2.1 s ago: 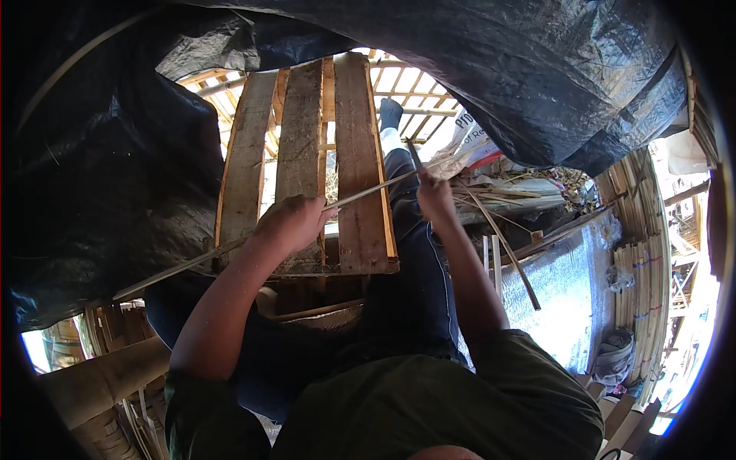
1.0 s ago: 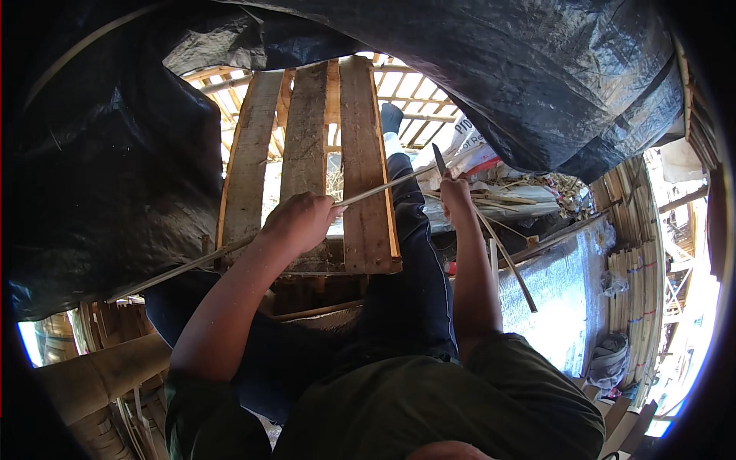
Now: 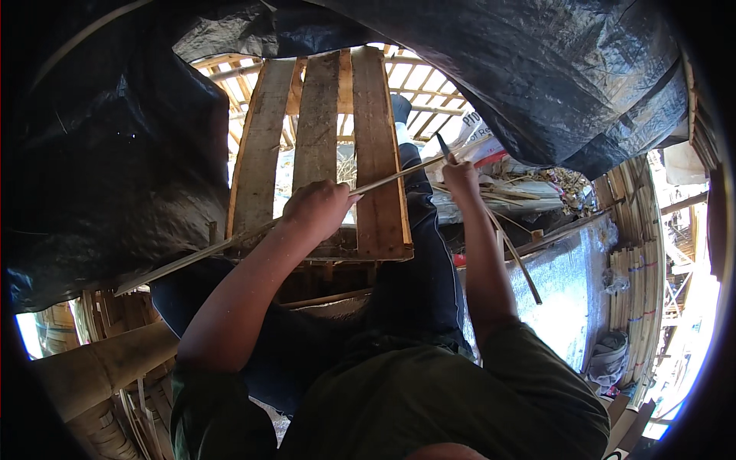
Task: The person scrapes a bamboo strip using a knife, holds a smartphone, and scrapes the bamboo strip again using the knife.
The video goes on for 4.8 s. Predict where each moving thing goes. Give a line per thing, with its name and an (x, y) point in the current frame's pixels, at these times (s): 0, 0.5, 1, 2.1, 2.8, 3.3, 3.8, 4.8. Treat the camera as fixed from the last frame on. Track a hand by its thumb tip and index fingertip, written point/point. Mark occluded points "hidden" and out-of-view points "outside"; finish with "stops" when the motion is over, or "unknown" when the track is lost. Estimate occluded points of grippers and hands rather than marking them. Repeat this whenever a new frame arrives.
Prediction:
long thin bamboo strip: (357, 192) (350, 195) (357, 194) (355, 194) (355, 195) (353, 196) (354, 196) (313, 209)
knife with pink handle: (451, 160) (420, 166) (422, 167) (430, 165) (403, 169) (374, 181) (423, 170) (361, 218)
left hand: (351, 199)/(333, 202) (353, 200)/(333, 203) (353, 201)/(331, 207) (355, 200)/(332, 205) (355, 201)/(332, 205) (354, 202)/(332, 207) (348, 204)/(331, 205) (306, 222)/(297, 213)
right hand: (439, 160)/(439, 174) (431, 169)/(433, 183) (427, 164)/(423, 183) (423, 165)/(423, 191) (415, 163)/(416, 193) (392, 179)/(397, 199) (425, 171)/(425, 184) (300, 310)/(292, 307)

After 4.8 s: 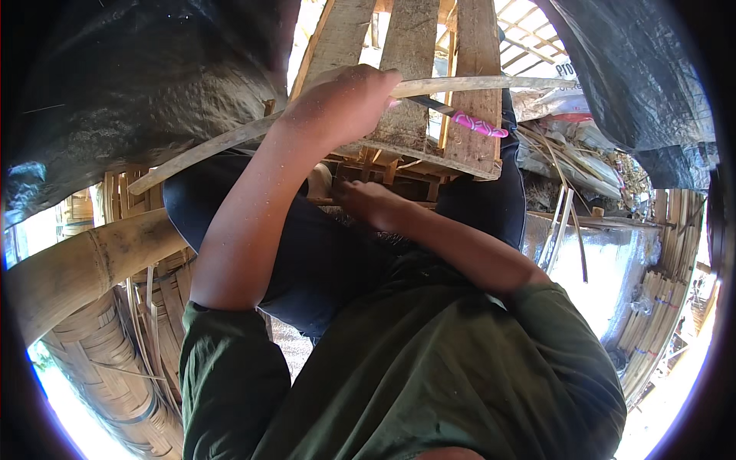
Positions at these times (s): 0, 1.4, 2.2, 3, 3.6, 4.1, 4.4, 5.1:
black smartphone: hidden hidden (340, 182) (365, 189) (364, 195) stops
right hand: (352, 209)/(343, 203) (336, 221)/(310, 209) (348, 182)/(342, 182) (369, 160)/(346, 184) (365, 169)/(342, 192) (369, 163)/(344, 187) (369, 164)/(340, 190) (364, 172)/(338, 193)

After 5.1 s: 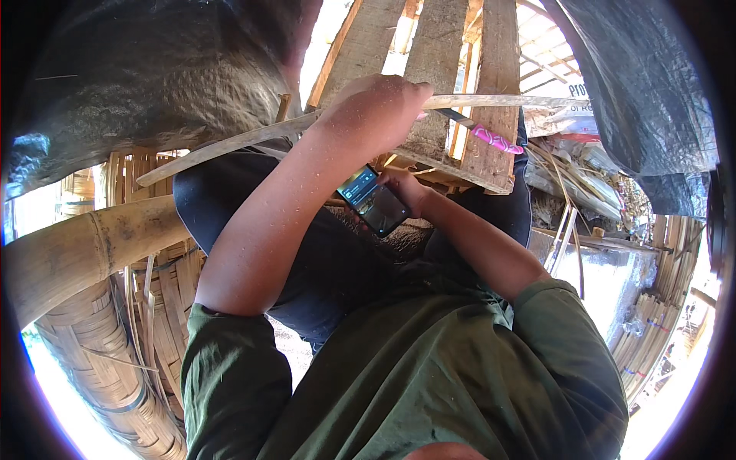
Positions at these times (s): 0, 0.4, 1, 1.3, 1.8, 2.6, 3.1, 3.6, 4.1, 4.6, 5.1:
long thin bamboo strip: (437, 101) (435, 102) (438, 102) (437, 102) (447, 104) (430, 108) (425, 104) (434, 106) (424, 105) stops
left hand: (418, 111)/(409, 102) (416, 112)/(407, 103) (417, 113)/(409, 104) (418, 112)/(410, 103) (422, 116)/(415, 105) (415, 121)/(405, 109) (421, 109)/(397, 108) stops
right hand: (376, 177)/(348, 196) (360, 181)/(343, 191) (359, 176)/(343, 187) (350, 195)/(339, 189) (321, 222)/(306, 206) (381, 220)/(387, 215) (505, 213)/(508, 216) (542, 141)/(526, 140) (537, 115)/(529, 120) (505, 128)/(511, 123) (502, 152)/(496, 140)

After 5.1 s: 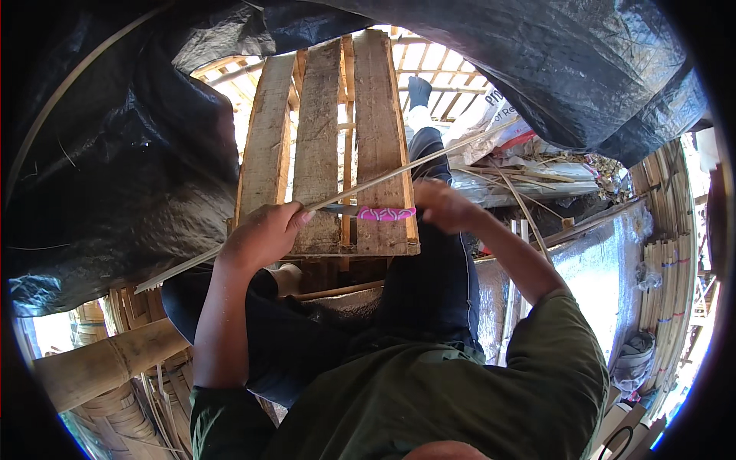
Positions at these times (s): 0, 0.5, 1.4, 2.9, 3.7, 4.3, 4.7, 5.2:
long thin bamboo strip: (320, 206) (322, 206) (291, 194) (358, 201) (362, 203) (365, 200) stops
knife with pink handle: (366, 213) (369, 213) (430, 188) (453, 171) (445, 170) (435, 182) (467, 277) (496, 222)
left hand: (312, 211)/(295, 220) (315, 212)/(300, 215) (271, 209)/(271, 193) (339, 212)/(333, 206) (343, 216)/(337, 212) (357, 212)/(346, 211) stops
right hand: (429, 203)/(422, 193) (406, 197)/(421, 199) (427, 191)/(441, 162) (449, 173)/(444, 191) (441, 174)/(440, 198) (446, 181)/(447, 199) (472, 273)/(472, 281) (480, 228)/(469, 215)

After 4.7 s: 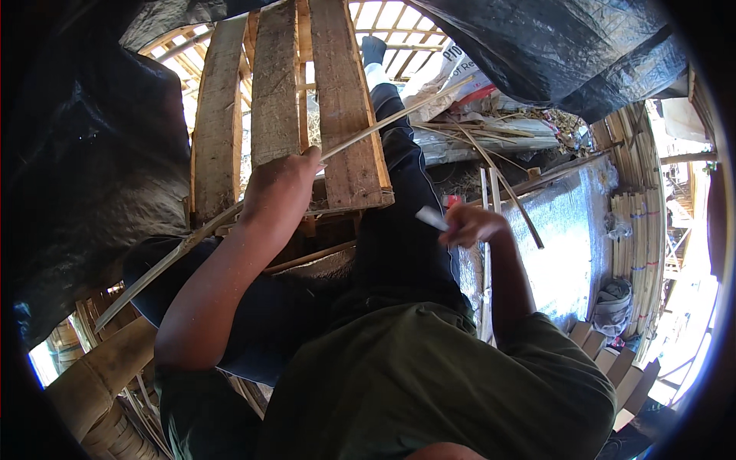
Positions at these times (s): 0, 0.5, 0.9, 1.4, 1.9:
knife with pink handle: (444, 224) (465, 166) (463, 146) (443, 114) (430, 108)
right hand: (446, 221)/(446, 230) (449, 175)/(435, 163) (432, 157)/(415, 147) (434, 112)/(430, 123) (419, 105)/(416, 129)

